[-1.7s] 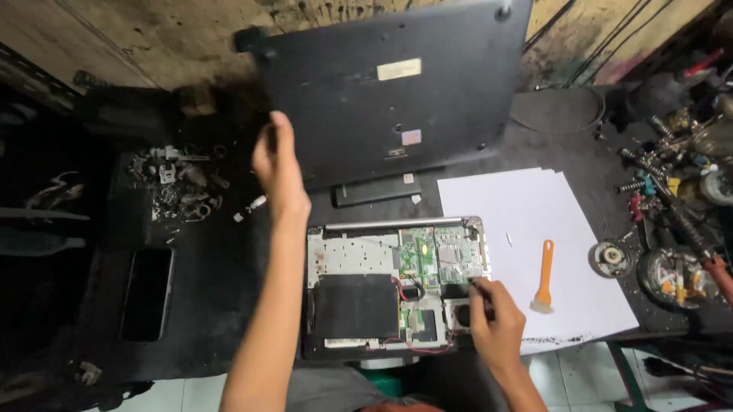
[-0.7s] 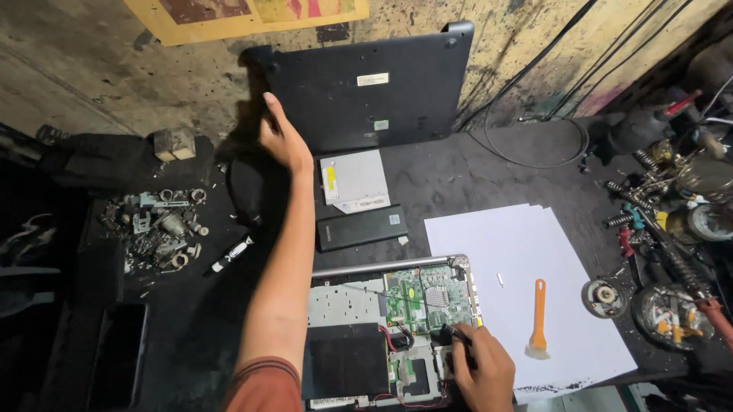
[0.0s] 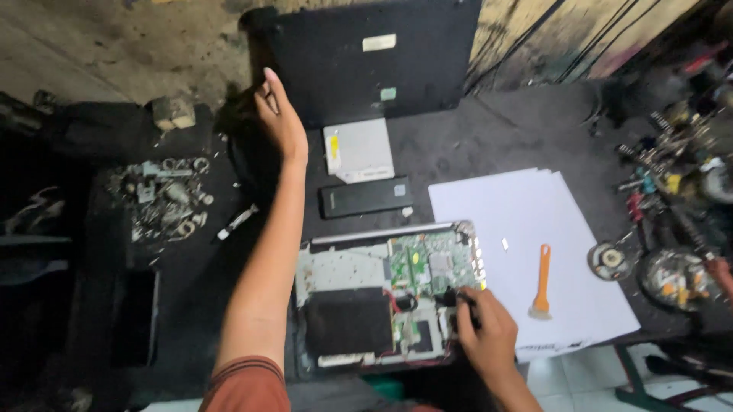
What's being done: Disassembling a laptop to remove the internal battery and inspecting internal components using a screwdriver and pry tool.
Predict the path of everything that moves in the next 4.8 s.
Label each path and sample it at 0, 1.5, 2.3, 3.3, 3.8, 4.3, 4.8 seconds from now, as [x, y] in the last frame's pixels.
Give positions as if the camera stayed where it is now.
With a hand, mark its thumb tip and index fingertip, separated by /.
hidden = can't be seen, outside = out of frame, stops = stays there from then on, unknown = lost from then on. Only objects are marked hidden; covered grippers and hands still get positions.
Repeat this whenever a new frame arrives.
black laptop battery with wires: [348, 320] [348, 320] [348, 320] [348, 320] [348, 320] [355, 324] [351, 339]
slim black screwdriver: [467, 301] [485, 287] stops
left hand: [269, 77]/[277, 82] [360, 316]/[342, 285] [360, 315]/[342, 286] [361, 315]/[343, 286] [361, 315]/[342, 286] [353, 310]/[340, 289] [345, 314]/[340, 306]
right hand: [465, 301]/[462, 294] [415, 301]/[425, 292] [410, 297]/[414, 301] [410, 297]/[414, 301] [408, 303]/[413, 307] [404, 299]/[409, 296] [442, 287]/[440, 281]

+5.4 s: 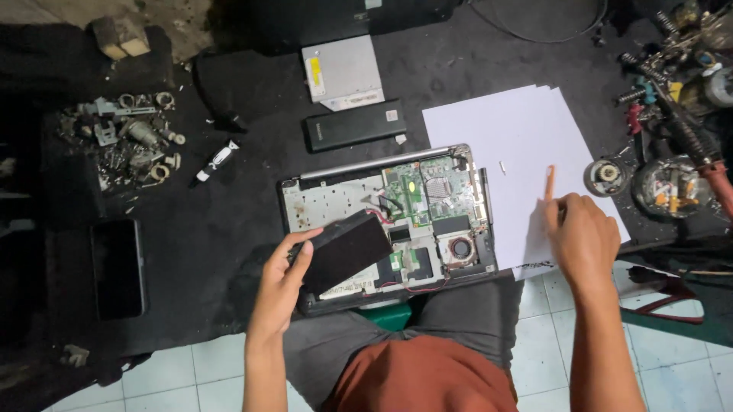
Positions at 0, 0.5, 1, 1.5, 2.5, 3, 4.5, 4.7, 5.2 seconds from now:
black laptop battery with wires: [344, 254] [391, 267] [393, 243] [364, 250] [386, 260] [382, 266] [367, 245] [386, 245] [392, 258]
orange-handled brush: [549, 197] [435, 245] [436, 250] [438, 254] [386, 273] [414, 269] [464, 249] [461, 251] [390, 336]
left hand: [310, 243]/[325, 230] [333, 270]/[378, 248] [335, 264]/[367, 288] [293, 263]/[344, 226] [297, 238]/[340, 230] [298, 231]/[388, 222] [298, 234]/[305, 221] [331, 232]/[328, 225] [345, 248]/[381, 242]
right hand: [553, 205]/[561, 214] [428, 241]/[429, 249] [363, 275]/[398, 297] [430, 244]/[434, 244] [377, 270]/[389, 278] [404, 263]/[402, 264] [454, 254]/[457, 246] [439, 254]/[442, 257] [384, 346]/[372, 331]

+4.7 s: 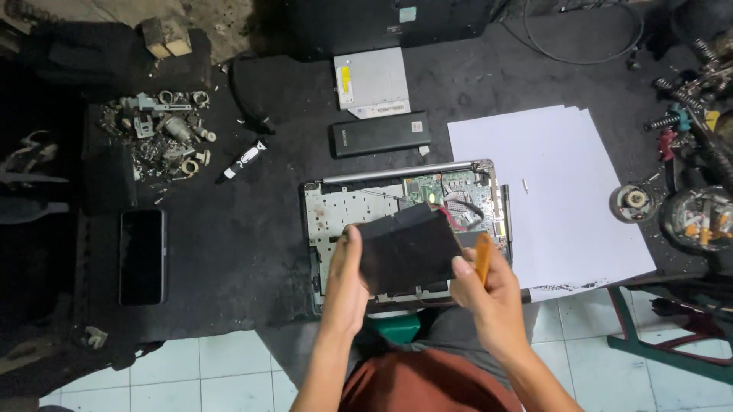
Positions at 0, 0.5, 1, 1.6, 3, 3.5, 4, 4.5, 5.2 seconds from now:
black laptop battery with wires: [407, 252] [412, 265] [434, 285] [435, 287] [390, 258] [421, 270] [425, 279] [401, 272] [385, 262]
orange-handled brush: [482, 263] [407, 342] [437, 285] [433, 302] [464, 328] [485, 239] [434, 253] [460, 265] [480, 258]
left hand: [354, 234]/[349, 227] [364, 251]/[400, 248] [377, 253]/[422, 254] [377, 255]/[422, 254] [336, 241]/[372, 230] [370, 254]/[409, 246] [386, 255]/[416, 255] [344, 247]/[370, 241] [325, 235]/[364, 224]
right hand: [460, 265]/[462, 268] [401, 352]/[389, 336] [428, 281]/[434, 294] [439, 296]/[441, 318] [449, 330]/[462, 335] [476, 225]/[479, 241] [422, 241]/[429, 252] [440, 257]/[460, 264] [456, 250]/[471, 262]

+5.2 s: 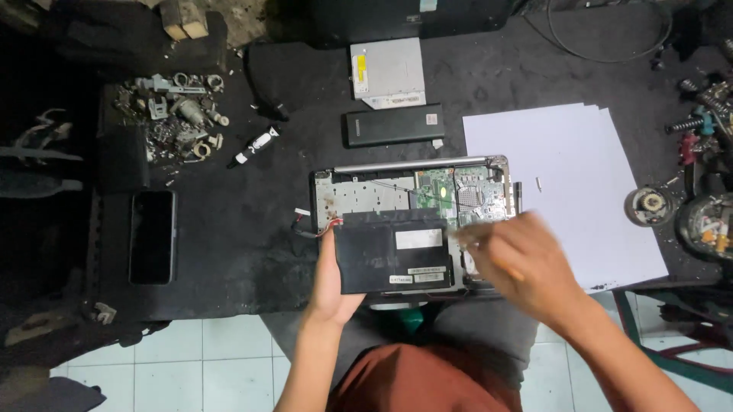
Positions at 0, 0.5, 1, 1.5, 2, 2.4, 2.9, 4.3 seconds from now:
black laptop battery with wires: [393, 254] [406, 228] [397, 231] [381, 245] [418, 223] [422, 231] [394, 185] [397, 15]
orange-handled brush: [490, 254] [455, 292] [451, 286] [483, 235] [417, 281] [421, 276] [475, 262] [463, 268]
left hand: [334, 224]/[373, 215] [341, 230]/[385, 212] [343, 222]/[379, 225] [322, 227]/[366, 220] [381, 238]/[406, 233] [362, 237]/[402, 234] [367, 190]/[381, 173] [377, 10]/outside
right hand: [466, 244]/[482, 257] [444, 288]/[444, 284] [423, 270]/[436, 283] [477, 227]/[463, 239] [398, 276]/[413, 286] [407, 273]/[423, 284] [464, 257]/[451, 268] [448, 267]/[454, 281]

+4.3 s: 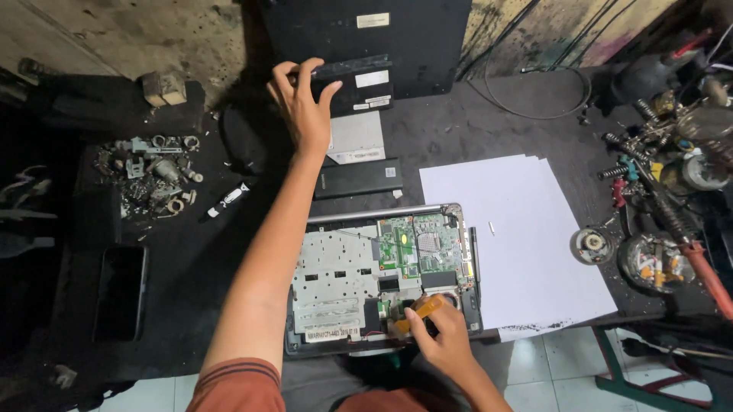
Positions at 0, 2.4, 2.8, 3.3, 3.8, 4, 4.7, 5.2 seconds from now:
black laptop battery with wires: [352, 87] [354, 135] stops
orange-handled brush: [419, 314] [425, 313] [485, 274] [489, 260] stops
thin black antenna cable: hidden [368, 237] [368, 237] [367, 246] [364, 239] [359, 266] [363, 263] [365, 262]
left hand: [336, 82]/[323, 66] [443, 365]/[458, 349] [353, 254]/[355, 233] [353, 247]/[349, 249] [348, 245]/[350, 243] [340, 242]/[346, 238] [296, 237]/[325, 240] [298, 238]/[327, 241]
right hand: [409, 312]/[416, 325] [415, 313]/[417, 320] [476, 269]/[486, 280] [438, 264]/[435, 246] [422, 221]/[431, 230] [406, 247]/[405, 247] [422, 280]/[423, 275] [428, 283]/[431, 284]

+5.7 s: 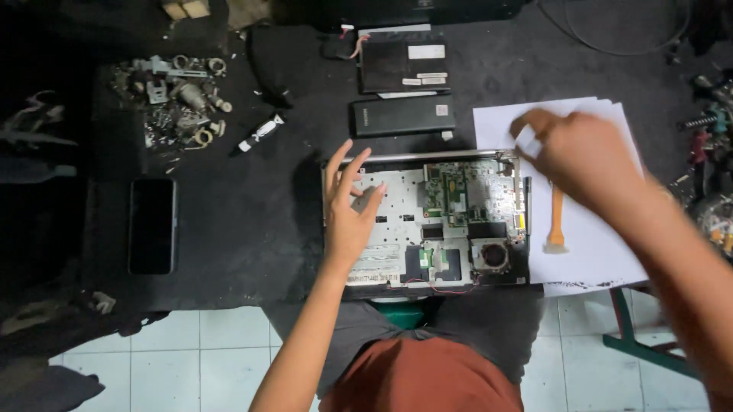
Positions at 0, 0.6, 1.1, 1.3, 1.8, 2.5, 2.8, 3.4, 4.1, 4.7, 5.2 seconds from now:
opened laptop: [424, 223] [424, 223] [417, 224] [420, 220] [420, 224] [432, 225] [425, 224] [428, 208] [423, 163] [421, 164] [427, 217]
thin black antenna cable: [425, 169] [437, 125] stops
left hand: [381, 185]/[369, 156] [352, 177]/[345, 170] [334, 316]/[314, 285] [329, 305]/[321, 286] [305, 297]/[315, 285] [406, 334]/[421, 313] [394, 305]/[437, 287] [438, 285]/[449, 250] [439, 285]/[452, 249] [439, 285]/[451, 249] [430, 302]/[445, 287]
right hand: [529, 136]/[532, 128] [518, 210]/[514, 207] [517, 303]/[534, 273] [522, 299]/[531, 275] [518, 294]/[547, 277] [546, 270]/[510, 260] [552, 271]/[511, 264] [562, 187]/[558, 173] [545, 38]/[563, 10] [545, 66]/[561, 53] [554, 245]/[543, 235]

